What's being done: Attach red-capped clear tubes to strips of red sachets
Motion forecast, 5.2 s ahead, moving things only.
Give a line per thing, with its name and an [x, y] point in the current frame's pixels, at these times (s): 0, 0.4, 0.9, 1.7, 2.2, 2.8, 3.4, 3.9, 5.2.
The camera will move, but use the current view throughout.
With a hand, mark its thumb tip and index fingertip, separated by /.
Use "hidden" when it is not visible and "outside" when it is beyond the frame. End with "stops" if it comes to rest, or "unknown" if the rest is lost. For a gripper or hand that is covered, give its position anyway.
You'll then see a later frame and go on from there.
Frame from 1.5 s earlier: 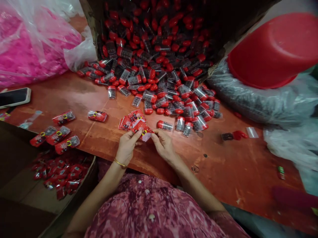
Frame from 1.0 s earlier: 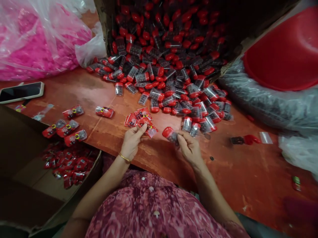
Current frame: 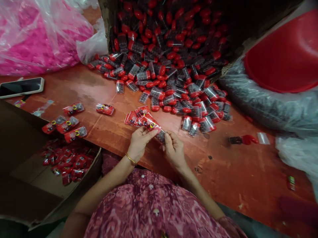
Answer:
red-capped clear tube: [158, 134] [154, 130] [152, 134] [150, 127] [76, 122] [75, 120] stops
red printed sachet: [152, 126] [149, 124] [148, 128] [146, 122] [76, 124] stops
red-capped clear tube: [186, 123] [186, 123] [186, 123] [186, 123] [183, 122] [168, 125] [171, 125] [169, 126] [158, 135]
left hand: [160, 131]/[154, 127] [156, 125]/[153, 127] [159, 127]/[158, 127] [153, 123]/[152, 128] [86, 111]/[103, 109] [143, 113]/[144, 112] [151, 124]/[151, 128] [148, 122]/[146, 126] [159, 130]/[153, 126]
right hand: [165, 134]/[160, 132] [158, 129]/[155, 130] [157, 132]/[153, 132] [153, 131]/[154, 128] [181, 125]/[184, 120] [167, 129]/[168, 123] [155, 124]/[154, 131] [168, 131]/[171, 123] [164, 136]/[159, 135]

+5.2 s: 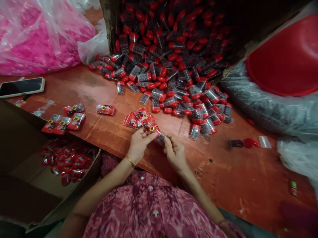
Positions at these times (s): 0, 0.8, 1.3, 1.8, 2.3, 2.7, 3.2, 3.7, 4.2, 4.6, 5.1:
red-capped clear tube: [158, 137] [158, 132] [154, 129] [152, 130] [91, 118] [89, 121] stops
red printed sachet: [151, 126] [153, 123] [147, 121] [147, 122] [89, 119] [88, 122] stops
red-capped clear tube: [195, 132] [195, 132] [195, 132] [195, 132] [193, 129] [169, 129] [169, 131] [169, 131] [170, 130] [170, 130] [168, 131]
red printed sachet: hidden hidden hidden hidden hidden hidden hidden [148, 119] [151, 123] [152, 128] [147, 127]
left hand: [159, 133]/[153, 128] [157, 129]/[153, 130] [154, 124]/[153, 128] [156, 127]/[154, 130] [83, 113]/[100, 112] [145, 116]/[145, 114] [144, 115]/[146, 115] [151, 120]/[151, 115] [156, 126]/[153, 132] [154, 130]/[151, 132] [148, 123]/[145, 127]
right hand: [164, 139]/[159, 137] [165, 136]/[161, 135] [160, 131]/[157, 130] [155, 133]/[155, 132] [188, 131]/[191, 125] [166, 135]/[167, 125] [168, 135]/[169, 128] [155, 121]/[152, 122] [161, 126]/[157, 132] [158, 131]/[154, 135] [166, 136]/[173, 127]

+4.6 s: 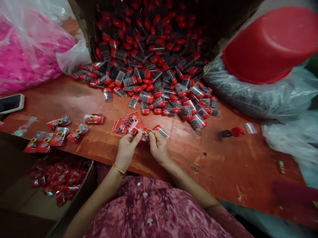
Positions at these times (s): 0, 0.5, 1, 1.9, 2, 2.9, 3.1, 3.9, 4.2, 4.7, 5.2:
red-capped clear tube: [161, 132] [160, 132] [161, 141] [153, 138] [152, 138] [131, 134] [119, 133] [64, 131] stops
red printed sachet: [142, 132] [137, 132] [140, 133] [141, 132] [141, 132] [128, 130] [116, 130] [62, 132] stops
red-capped clear tube: [186, 113] [186, 113] [186, 113] [186, 113] [186, 113] [186, 113] [186, 113] [158, 131] [161, 130] [161, 130] [159, 134]
red printed sachet: hidden hidden hidden hidden hidden hidden hidden [136, 127] [141, 120] [142, 132] [140, 133]
left hand: [145, 133]/[143, 136] [138, 128]/[136, 132] [140, 129]/[141, 133] [151, 137]/[147, 134] [150, 136]/[148, 134] [126, 125]/[128, 128] [73, 127]/[85, 123] [134, 121]/[134, 120] [139, 126]/[136, 119] [143, 133]/[141, 135] [139, 128]/[138, 133]
right hand: [149, 134]/[146, 139] [159, 137]/[165, 127] [160, 146]/[159, 136] [151, 144]/[150, 136] [149, 143]/[149, 135] [163, 129]/[162, 129] [189, 125]/[194, 120] [158, 135]/[157, 128] [144, 125]/[141, 128] [147, 136]/[145, 142] [164, 135]/[165, 135]

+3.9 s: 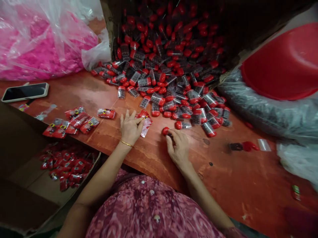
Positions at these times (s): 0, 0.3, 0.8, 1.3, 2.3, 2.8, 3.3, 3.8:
red-capped clear tube: [168, 132] [171, 132] [171, 132] [168, 136] [161, 144] [163, 138] [156, 135] [154, 136]
red printed sachet: [145, 126] [151, 120] [151, 132] [149, 132] [149, 134] [153, 130] [148, 127] [148, 127]
left hand: [144, 120]/[144, 118] [149, 125]/[147, 118] [153, 132]/[150, 134] [150, 127]/[148, 132] [153, 132]/[150, 133] [161, 136]/[155, 134] [156, 129]/[154, 131] [154, 129]/[156, 133]
right hand: [166, 136]/[166, 130] [154, 124]/[151, 127] [156, 135]/[153, 142] [172, 137]/[173, 138] [169, 144]/[167, 142] [169, 139]/[168, 136] [161, 136]/[161, 134] [160, 134]/[160, 133]

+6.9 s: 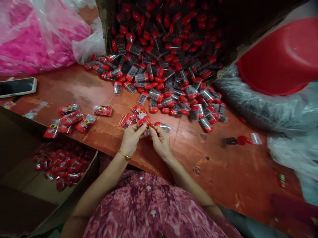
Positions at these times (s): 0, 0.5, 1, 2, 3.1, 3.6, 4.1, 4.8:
red-capped clear tube: [163, 127] [163, 127] [162, 138] [154, 131] [147, 129] [75, 123] stops
red printed sachet: [145, 124] [141, 127] [147, 128] [144, 123] [141, 123] [72, 128] stops
red-capped clear tube: hidden hidden hidden hidden hidden [162, 114] [165, 124] [161, 122]
left hand: [149, 123]/[146, 126] [143, 121]/[141, 125] [148, 123]/[147, 126] [152, 123]/[152, 127] [151, 124]/[150, 128] [86, 110]/[98, 109] [141, 116]/[141, 115] [145, 121]/[146, 127]
right hand: [153, 129]/[149, 132] [162, 133]/[165, 123] [162, 145]/[164, 134] [151, 137]/[154, 129] [148, 131]/[150, 127] [164, 115]/[162, 109] [167, 129]/[168, 122] [149, 125]/[150, 131]

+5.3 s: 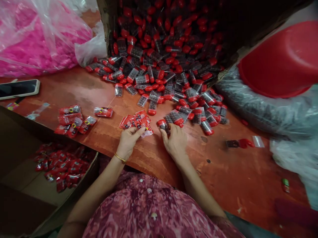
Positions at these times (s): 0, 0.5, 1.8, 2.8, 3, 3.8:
red-capped clear tube: [163, 126] [164, 136] [155, 134] [149, 137] [142, 136] hidden
red printed sachet: [146, 128] [145, 129] [144, 127] [143, 129] [135, 129] hidden
red-capped clear tube: [169, 121] [169, 121] [169, 121] [169, 121] [169, 121] [160, 136]
left hand: [147, 127]/[144, 133] [146, 125]/[143, 130] [151, 127]/[150, 130] [153, 132]/[153, 135] [142, 128]/[145, 131] [143, 119]/[143, 117]
right hand: [161, 130]/[165, 127] [165, 139]/[162, 135] [152, 136]/[151, 131] [144, 140]/[153, 141] [142, 135]/[152, 134] [168, 138]/[160, 135]

